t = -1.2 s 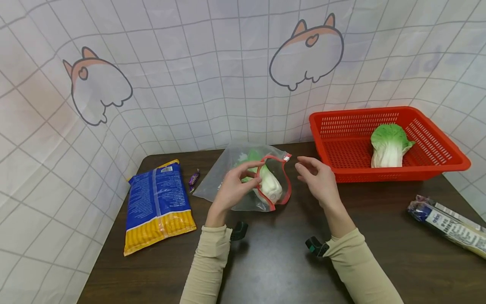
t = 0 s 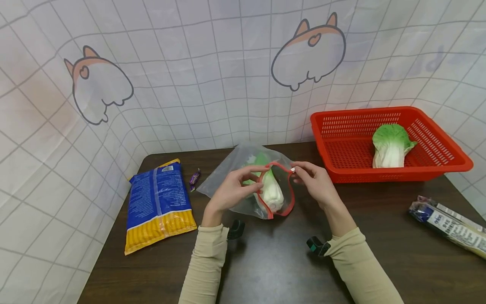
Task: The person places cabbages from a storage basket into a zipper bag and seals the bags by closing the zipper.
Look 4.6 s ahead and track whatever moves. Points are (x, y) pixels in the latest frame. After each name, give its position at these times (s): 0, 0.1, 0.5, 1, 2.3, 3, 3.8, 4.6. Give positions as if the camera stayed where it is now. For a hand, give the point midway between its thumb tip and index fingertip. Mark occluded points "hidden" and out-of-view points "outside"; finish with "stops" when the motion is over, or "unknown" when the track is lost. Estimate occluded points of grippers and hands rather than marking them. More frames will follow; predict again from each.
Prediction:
clear zipper bag with red seal: (248, 179) (247, 179) (258, 179) (272, 181) (278, 171) (280, 170) (269, 146) (273, 151)
green and white napa cabbage: (267, 182) (266, 182) (268, 185) (272, 181) (274, 174) (275, 173) (269, 145) (271, 158)
left hand: (263, 177) (263, 177) (257, 174) (254, 171) (245, 194) (249, 200) (222, 145) (224, 135)
right hand: (289, 166) (290, 166) (290, 164) (296, 159) (292, 137) (294, 137) (312, 125) (314, 118)

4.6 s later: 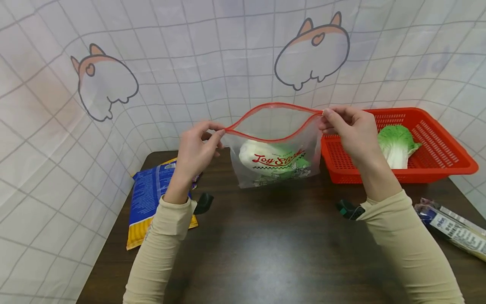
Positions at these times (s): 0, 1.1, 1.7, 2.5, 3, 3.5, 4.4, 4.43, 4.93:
clear zipper bag with red seal: (275, 150) (275, 151) (275, 163) (274, 170) (274, 167) (281, 184) (268, 167) stops
green and white napa cabbage: (272, 157) (272, 164) (272, 169) (271, 174) (270, 172) (284, 204) (259, 163) stops
left hand: (226, 134) (229, 136) (253, 149) (253, 140) (252, 141) (242, 142) (258, 160) (258, 160) (264, 163)
right hand: (316, 117) (312, 117) (302, 124) (297, 172) (300, 180) (313, 142) (299, 174) (299, 175) (303, 178)

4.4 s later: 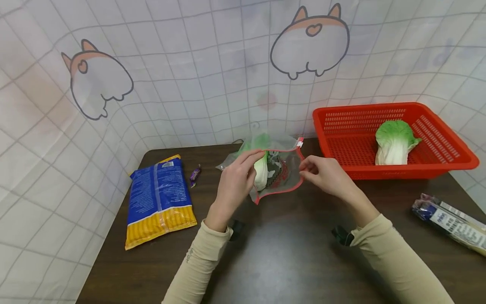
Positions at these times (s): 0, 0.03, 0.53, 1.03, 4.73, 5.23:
left hand: (257, 158) (257, 158) (263, 161) stops
right hand: (298, 172) (299, 172) (302, 175) (313, 172) unknown

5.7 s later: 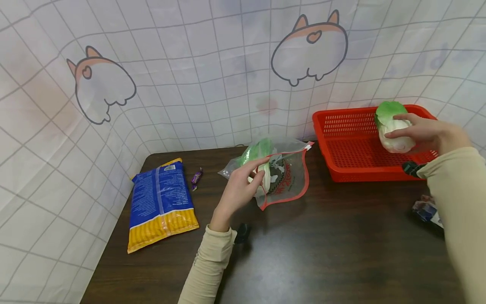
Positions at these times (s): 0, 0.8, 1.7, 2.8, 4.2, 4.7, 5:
green and white napa cabbage: hidden (376, 116) (363, 111) (352, 134) (312, 177) (307, 174) (304, 176)

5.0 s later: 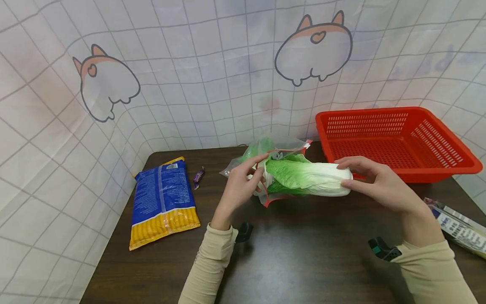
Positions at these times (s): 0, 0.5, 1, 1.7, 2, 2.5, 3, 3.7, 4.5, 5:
green and white napa cabbage: (306, 177) (299, 171) (295, 169) (289, 177) (289, 177) (286, 165) (283, 162) (280, 159) stops
right hand: (336, 174) (323, 170) (317, 168) (310, 179) (311, 179) (306, 174) (301, 172) (292, 173) (288, 175) (286, 170)

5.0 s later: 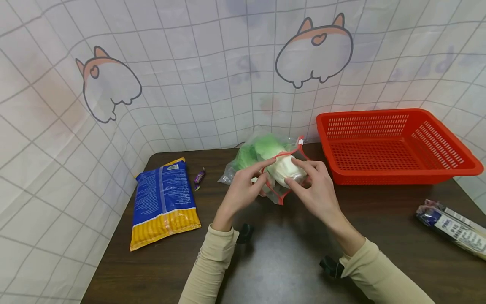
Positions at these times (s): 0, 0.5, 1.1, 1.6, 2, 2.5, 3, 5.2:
clear zipper bag with red seal: (265, 164) (265, 164) (265, 162) (265, 161) (263, 161) (265, 163) (265, 164) (270, 143)
green and white napa cabbage: (251, 167) (251, 167) (251, 167) (251, 167) (251, 167) (251, 167) (251, 167) (262, 162)
green and white napa cabbage: (277, 160) (278, 160) (275, 158) (272, 157) (270, 158) (272, 163) (272, 163) (268, 132)
left hand: (269, 167) (271, 168) (269, 165) (266, 164) stops
right hand: (286, 171) (286, 172) (282, 172) (279, 173) (285, 171) (301, 152) (295, 148) (316, 116)

